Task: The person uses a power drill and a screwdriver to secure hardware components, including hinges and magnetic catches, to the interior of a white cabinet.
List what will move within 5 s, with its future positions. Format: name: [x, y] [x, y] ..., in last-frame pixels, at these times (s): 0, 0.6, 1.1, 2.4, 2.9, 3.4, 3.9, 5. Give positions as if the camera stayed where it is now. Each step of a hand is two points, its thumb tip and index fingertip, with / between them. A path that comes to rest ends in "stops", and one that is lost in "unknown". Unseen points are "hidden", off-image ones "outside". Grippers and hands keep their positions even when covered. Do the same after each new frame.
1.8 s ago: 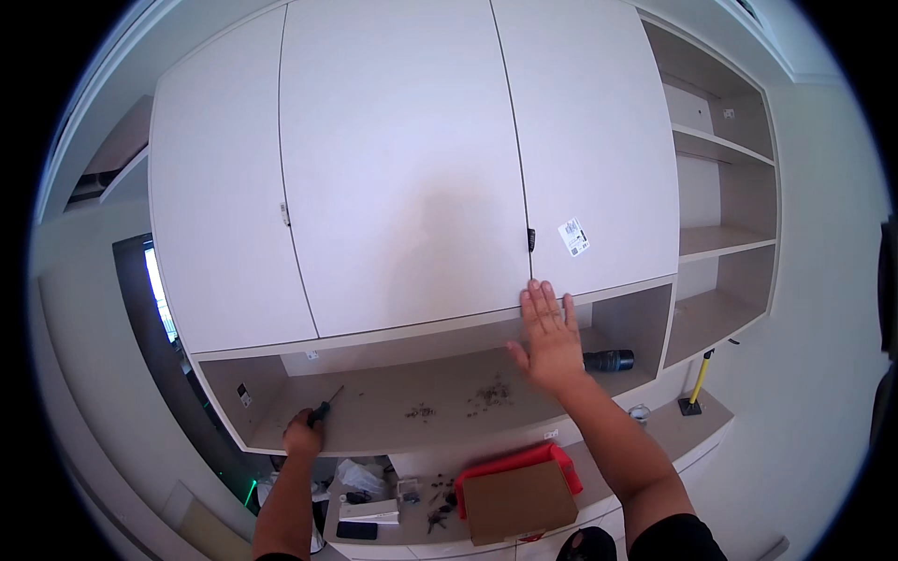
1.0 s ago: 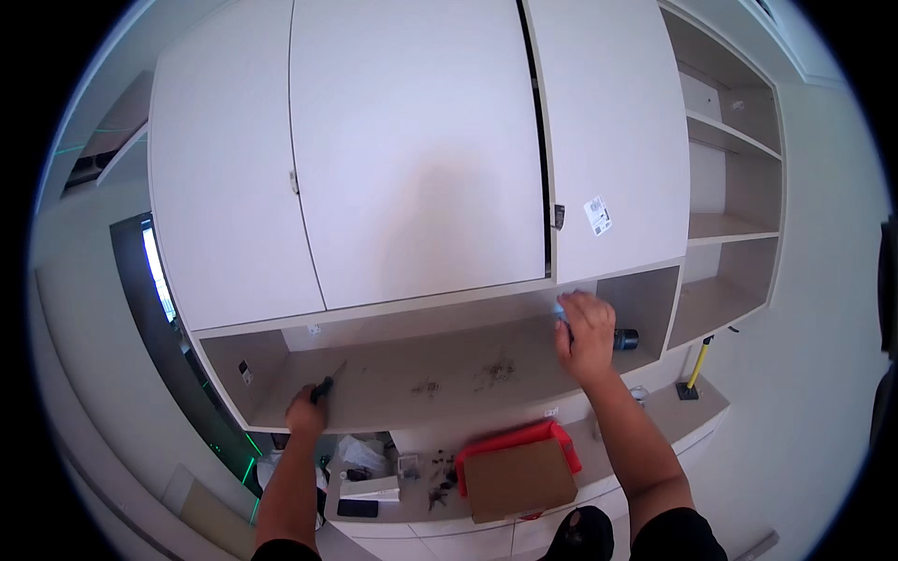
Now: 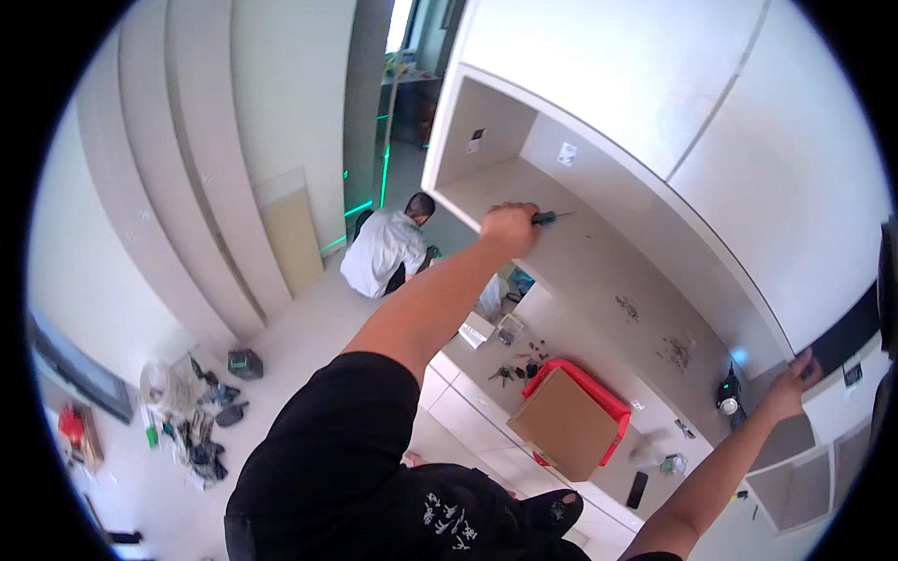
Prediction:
white cabinet door with black tab and sticker: [849, 388] [853, 384] [853, 383] [849, 389] [851, 390] [880, 352] [861, 361] [884, 337]
left hand: [532, 228]/[529, 217] [529, 226]/[527, 211] [528, 226]/[526, 211] [527, 225]/[523, 212] [529, 228]/[526, 215] [522, 225]/[522, 206] stops
right hand: [806, 350]/[809, 362] [804, 344]/[807, 355] [806, 346]/[810, 352] [805, 348]/[810, 350] [801, 360]/[810, 358] [776, 388]/[808, 379] [762, 366]/[801, 346] [735, 367]/[782, 340]

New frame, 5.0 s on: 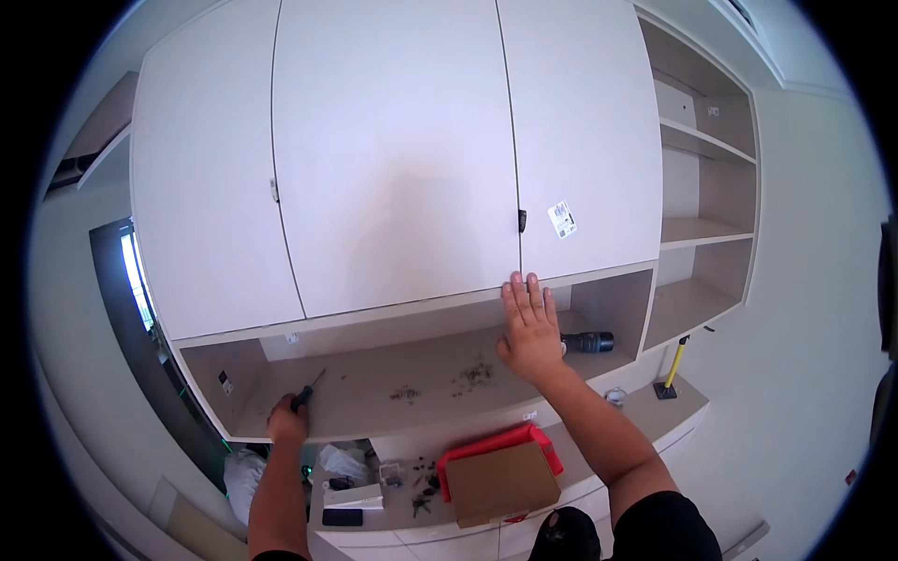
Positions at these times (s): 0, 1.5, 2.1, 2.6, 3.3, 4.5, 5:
white cabinet door with white tab: [210, 168] [210, 168] [210, 168] [210, 168] [210, 168] [210, 168] [201, 215]
blue and black power drill: [586, 342] [570, 342] [564, 343] stops
left hand: [302, 410]/[292, 398] [302, 406]/[293, 395] [298, 407]/[285, 393] [338, 337]/[302, 290] [333, 359]/[308, 305] [313, 353]/[290, 301] [273, 193]/[251, 206]
right hand: [511, 336]/[512, 284] [584, 362]/[582, 342] [580, 355]/[578, 330] stops

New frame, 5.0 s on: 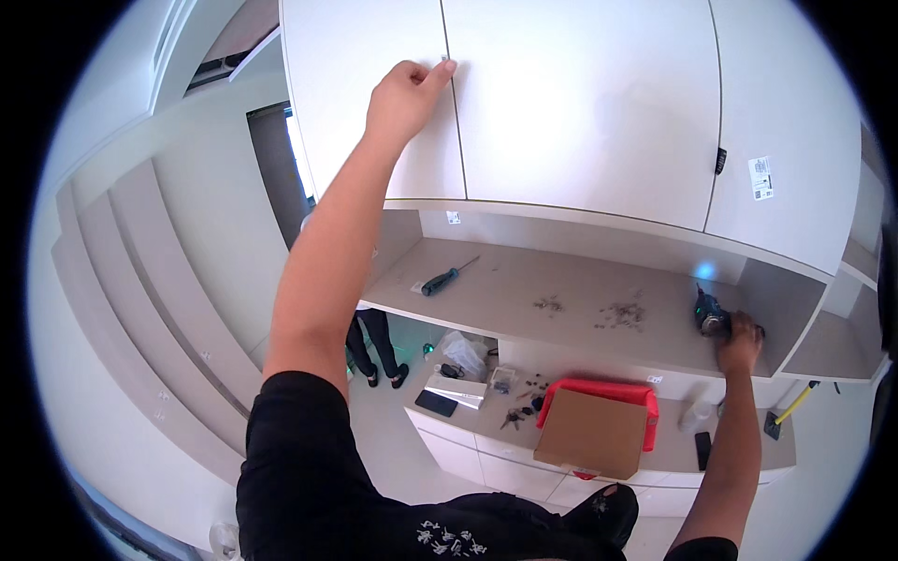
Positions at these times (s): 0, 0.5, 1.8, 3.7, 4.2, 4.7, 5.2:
white cabinet door with white tab: [368, 91] [299, 122] [225, 197] stops
blue and black power drill: [716, 318] [712, 317] [714, 319] [546, 461] [544, 456] [499, 360] [387, 188]
small metal screw: hidden hidden hidden [466, 441] [464, 434] [397, 311] [332, 157]
left hand: [448, 73]/[423, 84] [268, 90]/[275, 108] [530, 306]/[530, 297] [460, 445]/[464, 441] [457, 436]/[463, 431] [422, 366]/[417, 332] [357, 231]/[337, 229]
right hand: [727, 339]/[735, 315] [719, 337]/[730, 313] [728, 341]/[734, 313] [534, 493]/[542, 462] [532, 486]/[541, 454] [496, 381]/[488, 351] [383, 177]/[374, 182]

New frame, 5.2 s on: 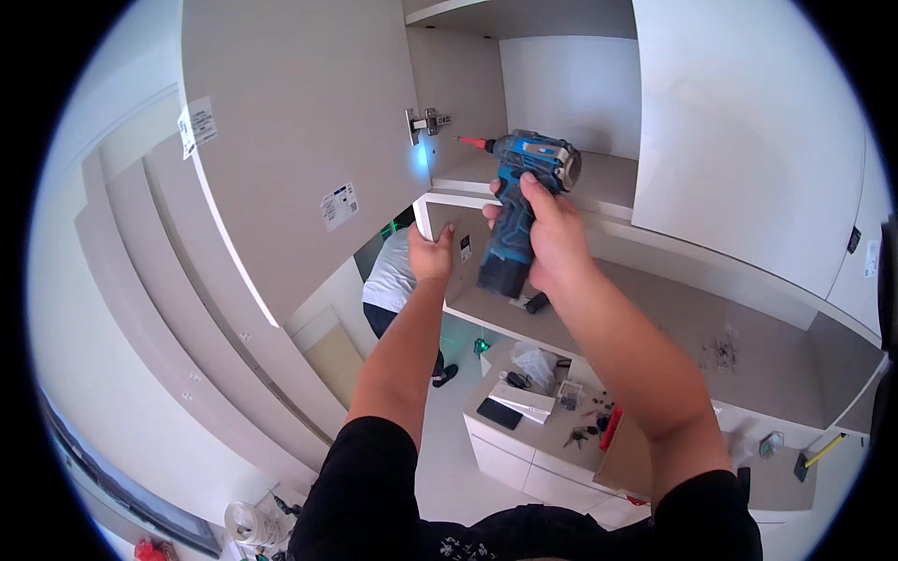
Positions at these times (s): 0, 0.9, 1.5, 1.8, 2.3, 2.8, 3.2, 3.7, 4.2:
blue and black power drill: [526, 189] [493, 169] [493, 170] [496, 161] [492, 161] [492, 164] [594, 353] [686, 495] [506, 471]
small metal screw: [456, 137] [434, 132] hidden hidden hidden hidden hidden hidden hidden
left hand: [451, 226]/[425, 221] [453, 227]/[427, 219] [451, 228]/[426, 219] [450, 227]/[424, 220] [447, 232]/[424, 218] [449, 231]/[424, 220] [452, 227]/[423, 219] [590, 478]/[607, 447] [517, 493]/[519, 467]
right hand: [526, 175]/[508, 178] [496, 154]/[479, 159] [494, 151]/[477, 157] [490, 144]/[479, 151] [481, 147]/[474, 151] [480, 150]/[471, 153] [584, 387]/[570, 357] [669, 509]/[672, 489] [659, 424]/[648, 399]

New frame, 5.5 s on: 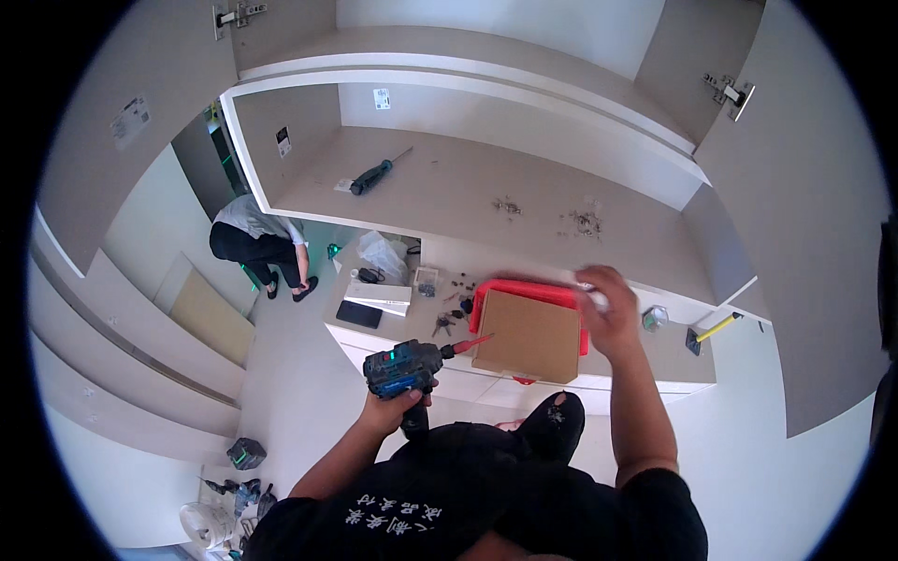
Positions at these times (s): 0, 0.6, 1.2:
blue and black power drill: [404, 374] [378, 387] [392, 378]
left hand: [420, 393]/[421, 363] [396, 399]/[392, 377] [410, 396]/[406, 369]
right hand: [578, 293]/[581, 278] [531, 216]/[531, 216] [541, 210]/[540, 205]

